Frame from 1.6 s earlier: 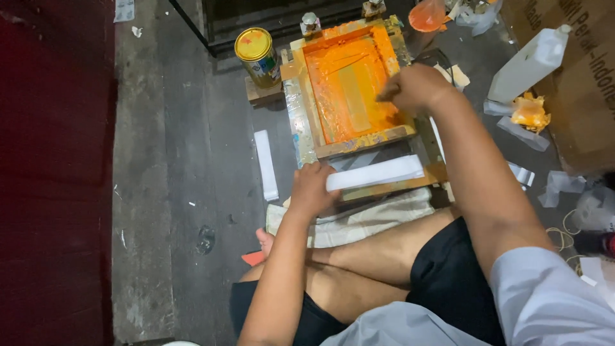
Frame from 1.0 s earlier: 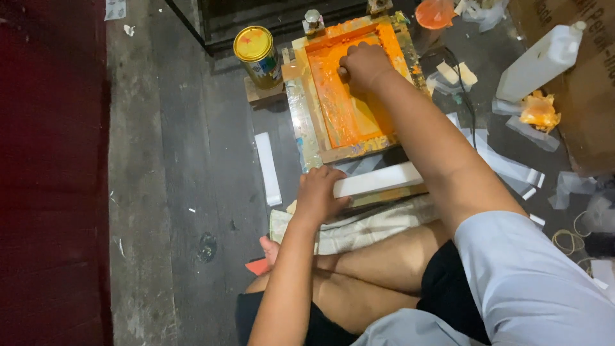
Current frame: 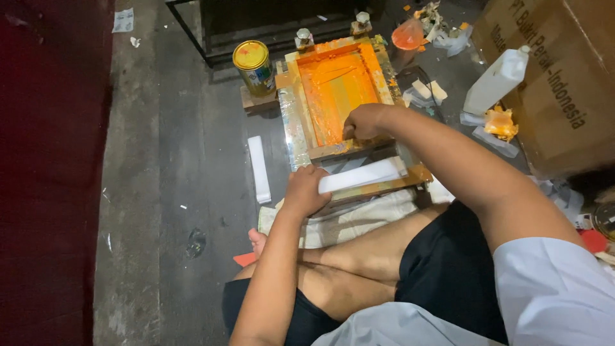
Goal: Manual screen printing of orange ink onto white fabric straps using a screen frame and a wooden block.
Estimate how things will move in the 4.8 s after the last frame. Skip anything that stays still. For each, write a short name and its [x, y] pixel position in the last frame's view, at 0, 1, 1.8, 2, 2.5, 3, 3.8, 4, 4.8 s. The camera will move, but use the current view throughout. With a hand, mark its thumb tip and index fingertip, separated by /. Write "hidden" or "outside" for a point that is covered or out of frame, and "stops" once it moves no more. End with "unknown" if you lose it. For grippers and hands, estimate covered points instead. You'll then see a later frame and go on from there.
wooden block squeegee: [351, 133] [334, 103] [333, 85] [329, 90] [343, 133] [336, 101] [346, 136] [339, 119] [337, 123]
right hand: [355, 132]/[347, 137] [344, 119]/[340, 113] [339, 91]/[335, 88] [334, 97]/[333, 91] [345, 139]/[344, 139] [342, 98]/[338, 98] [351, 143]/[349, 142] [347, 122]/[343, 124] [342, 134]/[341, 129]

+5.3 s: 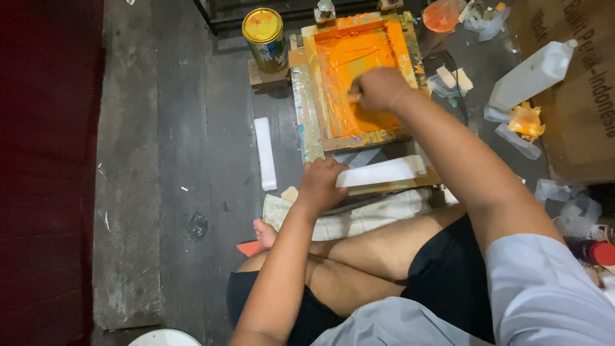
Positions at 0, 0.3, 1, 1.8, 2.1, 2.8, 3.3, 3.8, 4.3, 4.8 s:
wooden screen frame with orange ink: [360, 82] [360, 82] [360, 82] [365, 82] [370, 74] [376, 50] [378, 55] [375, 76] [376, 81] [385, 82]
wooden block squeegee: [356, 97] [349, 70] [408, 112] [419, 116] [427, 105] [447, 59] [446, 70] [433, 104] [427, 116] [446, 117]
translucent white fabric strap: hidden hidden hidden hidden hidden [364, 116] [367, 133] [367, 169] [376, 151] [384, 133]
left hand: [345, 190]/[346, 171] [346, 191]/[348, 169] [347, 198]/[343, 172] [368, 193]/[361, 184] [381, 181]/[373, 182] [364, 145]/[369, 131] [359, 164]/[364, 156] [352, 191]/[362, 187] [367, 187]/[377, 186] [379, 188]/[386, 186]
right hand: [361, 100]/[357, 99] [351, 75]/[353, 76] [410, 123]/[392, 102] [399, 143]/[391, 116] [405, 131]/[404, 105] [415, 88]/[429, 68] [414, 98]/[427, 77] [403, 132]/[404, 103] [391, 140]/[391, 110] [379, 141]/[371, 140]

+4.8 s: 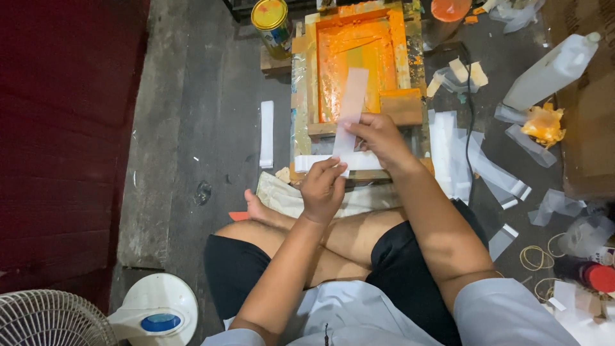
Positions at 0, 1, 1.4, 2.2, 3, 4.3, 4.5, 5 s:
translucent white fabric strap: [350, 117] [359, 122] [338, 125] [332, 111] [338, 115] [257, 124] [254, 123] [257, 128]
left hand: [339, 169]/[344, 168] [313, 162]/[314, 156] [291, 147]/[293, 142] [305, 128]/[310, 121] [322, 111]/[324, 106] [245, 155]/[241, 156] [250, 159]/[244, 155] [250, 162]/[257, 157]
right hand: [346, 125]/[343, 124] [394, 105]/[385, 80] [379, 107]/[377, 103] [387, 101]/[383, 94] [389, 101]/[386, 94] [270, 94]/[271, 93] [252, 87]/[253, 88] [258, 96]/[259, 100]

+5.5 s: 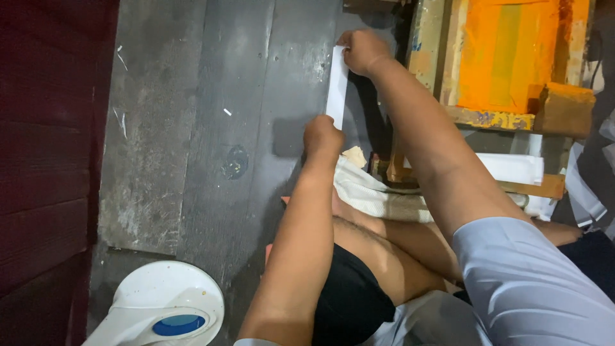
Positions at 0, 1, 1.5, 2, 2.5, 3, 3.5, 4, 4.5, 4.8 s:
translucent white fabric strap: hidden hidden [496, 176] [483, 171] [487, 172] [506, 171] [546, 157] [519, 136] [523, 148] [539, 158]
left hand: [330, 134]/[336, 132] [434, 149]/[434, 144] [446, 186]/[455, 159] [445, 181]/[444, 158] [444, 181]/[440, 158] [453, 183]/[449, 161] [474, 159]/[465, 130] [446, 143]/[435, 126] [496, 157]/[478, 122] [604, 161]/[570, 124]
right hand: [347, 51]/[340, 44] [576, 195]/[571, 167] [532, 199]/[532, 169] [520, 188]/[517, 166] [527, 189]/[526, 167] [553, 190]/[558, 162] outside [607, 139]/[604, 132] [611, 155]/[600, 141] [595, 171]/[589, 154]

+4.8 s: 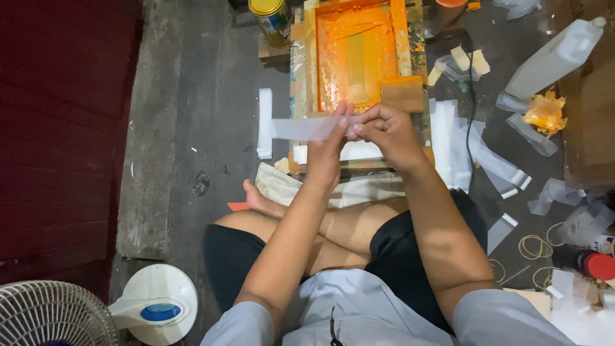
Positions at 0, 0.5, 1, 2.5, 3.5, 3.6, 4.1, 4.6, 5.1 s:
translucent white fabric strap: [317, 128] [333, 124] [344, 118] [377, 125] [348, 123] [348, 122] [318, 134] [318, 142] [328, 153]
left hand: [346, 120]/[342, 102] [333, 115]/[332, 105] [291, 123]/[297, 112] [329, 135]/[336, 123] [292, 132]/[297, 118] [292, 131]/[297, 118] [274, 145]/[272, 144] [269, 160]/[269, 157] [302, 198]/[302, 181]
right hand: [353, 128]/[352, 119] [378, 119]/[377, 111] [399, 109]/[400, 102] [354, 121]/[333, 104] [398, 99]/[378, 88] [398, 98]/[379, 88] [364, 115]/[357, 106] [362, 126]/[359, 118] [359, 119]/[356, 115]

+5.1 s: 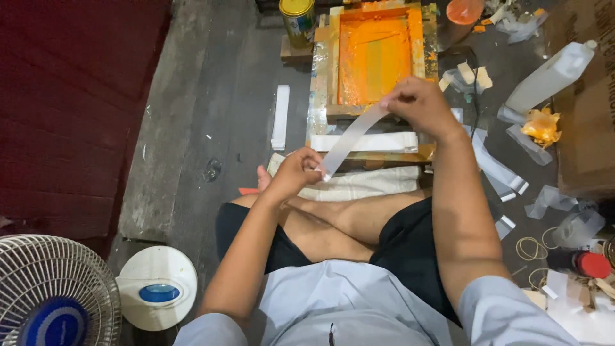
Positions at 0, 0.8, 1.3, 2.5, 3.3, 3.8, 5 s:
wooden screen frame with orange ink: [375, 60] [379, 56] [388, 23] [383, 13] [383, 13] [385, 18] [373, 51]
wooden block squeegee: [415, 90] [416, 87] [435, 40] [437, 19] [438, 19] [435, 26] [403, 67]
translucent white fabric strap: [352, 136] [360, 135] [374, 132] [375, 88] [375, 89] [376, 89] hidden
left hand: [322, 178]/[323, 162] [359, 165]/[360, 157] [372, 161]/[372, 152] [374, 111]/[373, 90] [396, 129]/[378, 114] [393, 133]/[383, 111] [333, 104]/[330, 86]
right hand: [384, 105]/[382, 101] [391, 121]/[390, 71] [400, 71]/[412, 43] [406, 48]/[421, 21] [405, 49]/[421, 21] [404, 56]/[420, 27] [415, 73]/[392, 71]

